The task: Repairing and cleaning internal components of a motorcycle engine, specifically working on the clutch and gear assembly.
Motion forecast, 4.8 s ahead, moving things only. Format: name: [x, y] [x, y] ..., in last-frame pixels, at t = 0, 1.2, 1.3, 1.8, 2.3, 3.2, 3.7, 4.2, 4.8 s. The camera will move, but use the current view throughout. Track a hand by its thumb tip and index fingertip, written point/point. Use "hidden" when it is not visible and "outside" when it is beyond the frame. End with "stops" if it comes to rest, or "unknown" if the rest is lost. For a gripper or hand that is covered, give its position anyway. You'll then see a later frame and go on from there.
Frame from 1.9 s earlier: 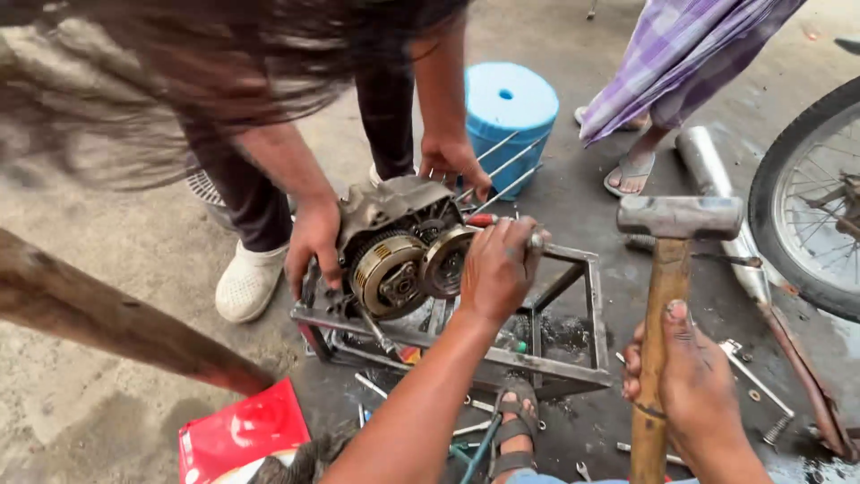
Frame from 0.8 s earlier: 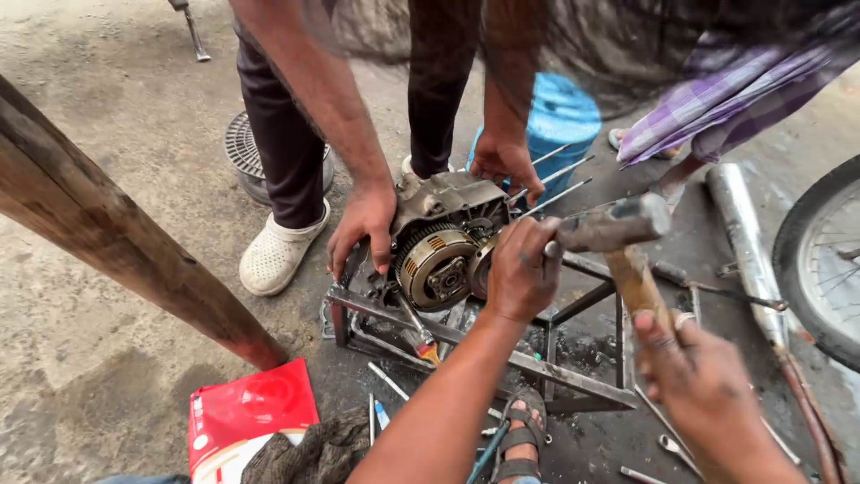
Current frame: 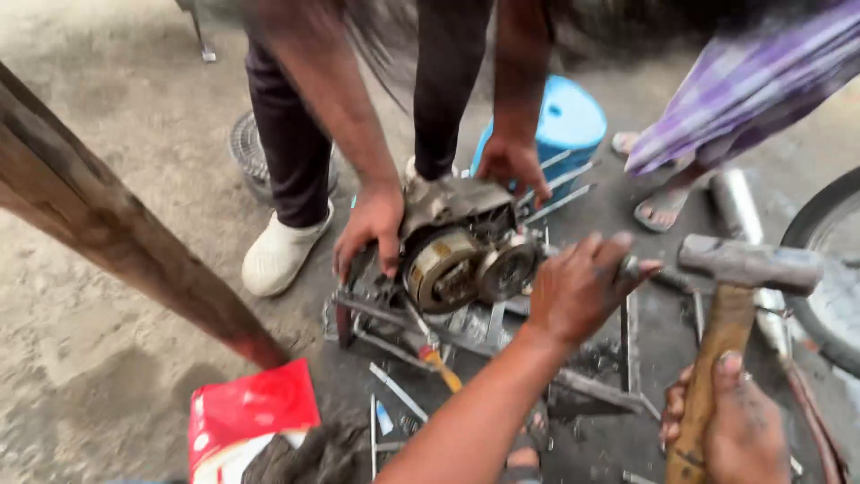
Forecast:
wooden-handled hammer: [726, 336] [725, 325] [676, 325] [675, 323] [728, 347] [847, 364] [748, 354] [742, 362] [669, 336]
steel punch: [611, 266] [588, 253] [591, 249] [586, 245] [607, 267] [595, 256] [601, 258] [611, 259] [562, 252]
left hand: [637, 265]/[625, 245] [611, 243]/[594, 244] [613, 239]/[593, 245] [607, 241]/[589, 244] [615, 263]/[627, 248] [611, 250]/[595, 248] [618, 262]/[610, 255] [631, 257]/[613, 255] [586, 240]/[571, 244]
right hand: [727, 363]/[683, 383] [746, 355]/[681, 367] [711, 345]/[667, 356] [671, 313]/[647, 341] [696, 378]/[686, 364] [796, 351]/[754, 351] [773, 373]/[703, 390] [763, 376]/[696, 394] [676, 362]/[643, 378]

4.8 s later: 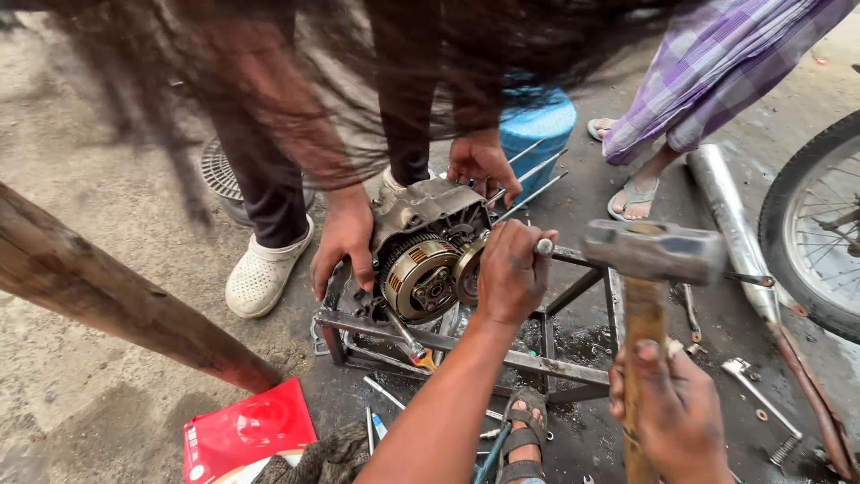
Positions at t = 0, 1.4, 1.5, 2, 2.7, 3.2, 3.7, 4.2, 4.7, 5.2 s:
wooden-handled hammer: [646, 323] [706, 341] [703, 344] [672, 305] [786, 325] [730, 332] [669, 323] [767, 383] [722, 401] outside
steel punch: [533, 250] [576, 243] [572, 243] [572, 232] [591, 243] [586, 243] [554, 245] [554, 247] [602, 325] hidden
left hand: [556, 235]/[542, 241] [593, 237]/[587, 226] [589, 236]/[584, 225] [571, 232]/[582, 208] [577, 247]/[590, 223] [582, 237]/[590, 211] [561, 235]/[564, 214] [553, 231]/[558, 207] [569, 360]/[582, 334] [357, 432]/[361, 416]
right hand: [653, 348]/[626, 366] [710, 362]/[670, 383] [710, 367]/[666, 382] [659, 310]/[635, 348] [737, 345]/[698, 374] [708, 341]/[676, 368] [676, 346]/[650, 371] [657, 341]/[642, 356] [636, 384]/[629, 400] [479, 469]/[474, 435]

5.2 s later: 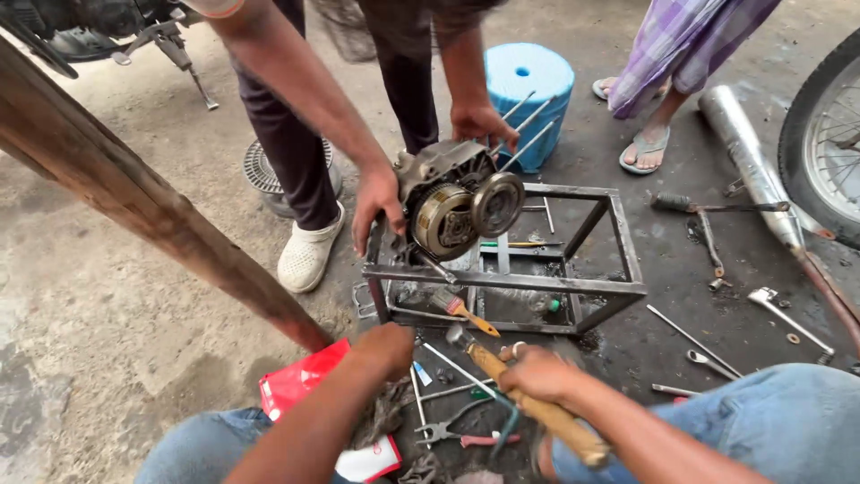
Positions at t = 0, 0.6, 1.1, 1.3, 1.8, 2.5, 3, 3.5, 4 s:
wooden-handled hammer: [508, 379] [424, 357] [437, 321] [457, 347] stops
green-handled screwdriver: [473, 389] [473, 389] [473, 389] [485, 386] [534, 307] [538, 272] [537, 268] [523, 266] [530, 253]
left hand: [399, 366]/[402, 356] [390, 377]/[386, 375] [436, 375]/[437, 362] [449, 384]/[457, 363] [522, 303]/[528, 284] [502, 192]/[493, 178] [507, 189]/[501, 184] stops
right hand: [504, 384]/[500, 362] [459, 384]/[464, 382] [508, 409]/[508, 405] [511, 402]/[509, 398] [568, 352]/[531, 327] [538, 282]/[536, 264] [533, 280]/[534, 256] [516, 268]/[526, 245] [528, 258]/[533, 237]

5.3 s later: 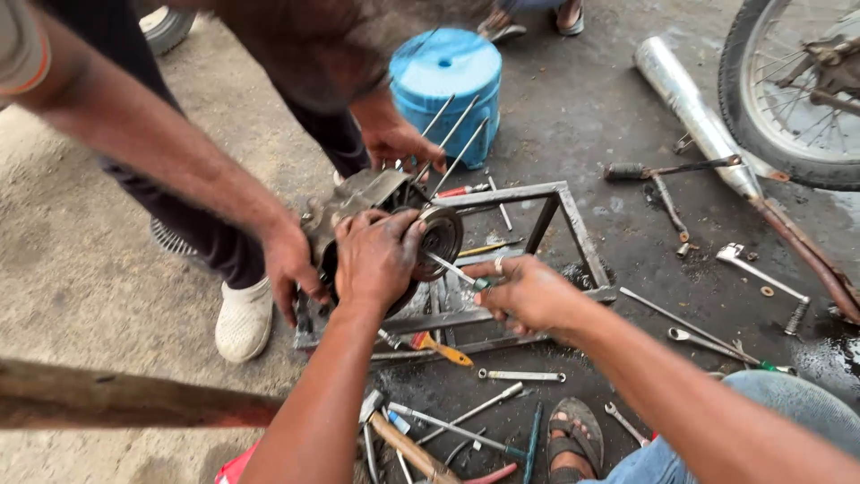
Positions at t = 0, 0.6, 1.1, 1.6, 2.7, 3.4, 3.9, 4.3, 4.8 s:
green-handled screwdriver: [477, 284] [477, 299] [472, 304] [497, 266] [485, 300] [483, 289] [485, 285] [468, 294] [489, 247]
right hand: [480, 304]/[463, 278] [477, 283]/[470, 284] [473, 311]/[476, 293] [489, 282]/[493, 264] [474, 291]/[476, 307] [479, 280]/[496, 288] [470, 292]/[473, 291] [461, 298]/[467, 281] [485, 266]/[489, 247]

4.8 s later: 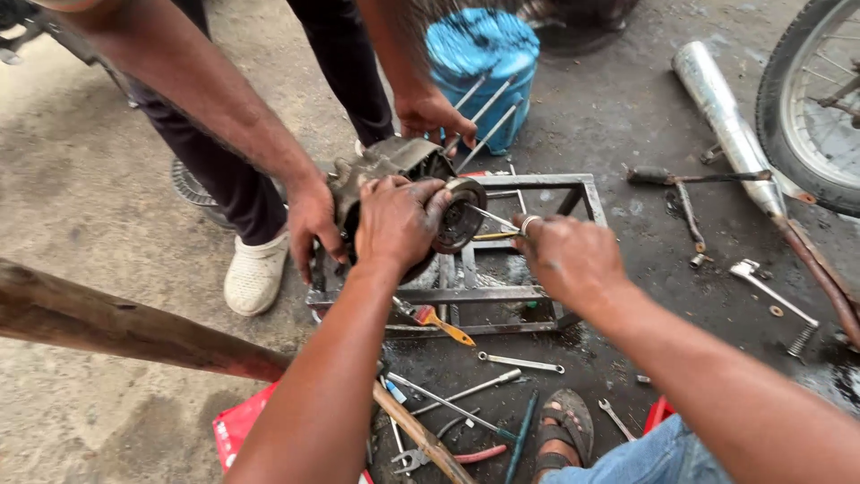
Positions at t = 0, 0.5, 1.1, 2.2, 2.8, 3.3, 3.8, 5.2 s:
green-handled screwdriver: [516, 229] [500, 392] [504, 353] stops
dark greasy rag: hidden hidden hidden [483, 197] [516, 246] [452, 250] [478, 232] [472, 202]
right hand: [512, 245]/[518, 228] [501, 407]/[501, 391] [279, 466]/[286, 446] [475, 244]/[470, 215] [550, 220]/[526, 217] [451, 237]/[473, 209] [489, 245]/[475, 227] [481, 226]/[473, 199]

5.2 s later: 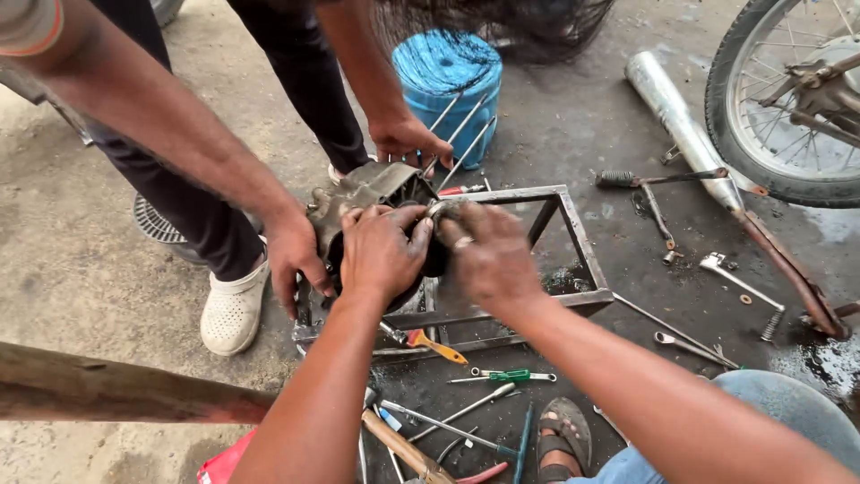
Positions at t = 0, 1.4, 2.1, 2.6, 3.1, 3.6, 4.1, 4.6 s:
dark greasy rag: [450, 226] [448, 218] [462, 258] [490, 246] [452, 278] [466, 237] [452, 268] [450, 267]
right hand: [461, 250]/[451, 222] [459, 231]/[463, 199] [474, 256]/[469, 242] [491, 264]/[495, 239] [459, 311]/[443, 294] [459, 284]/[445, 240] [489, 249]/[484, 236] [457, 236]/[466, 226]

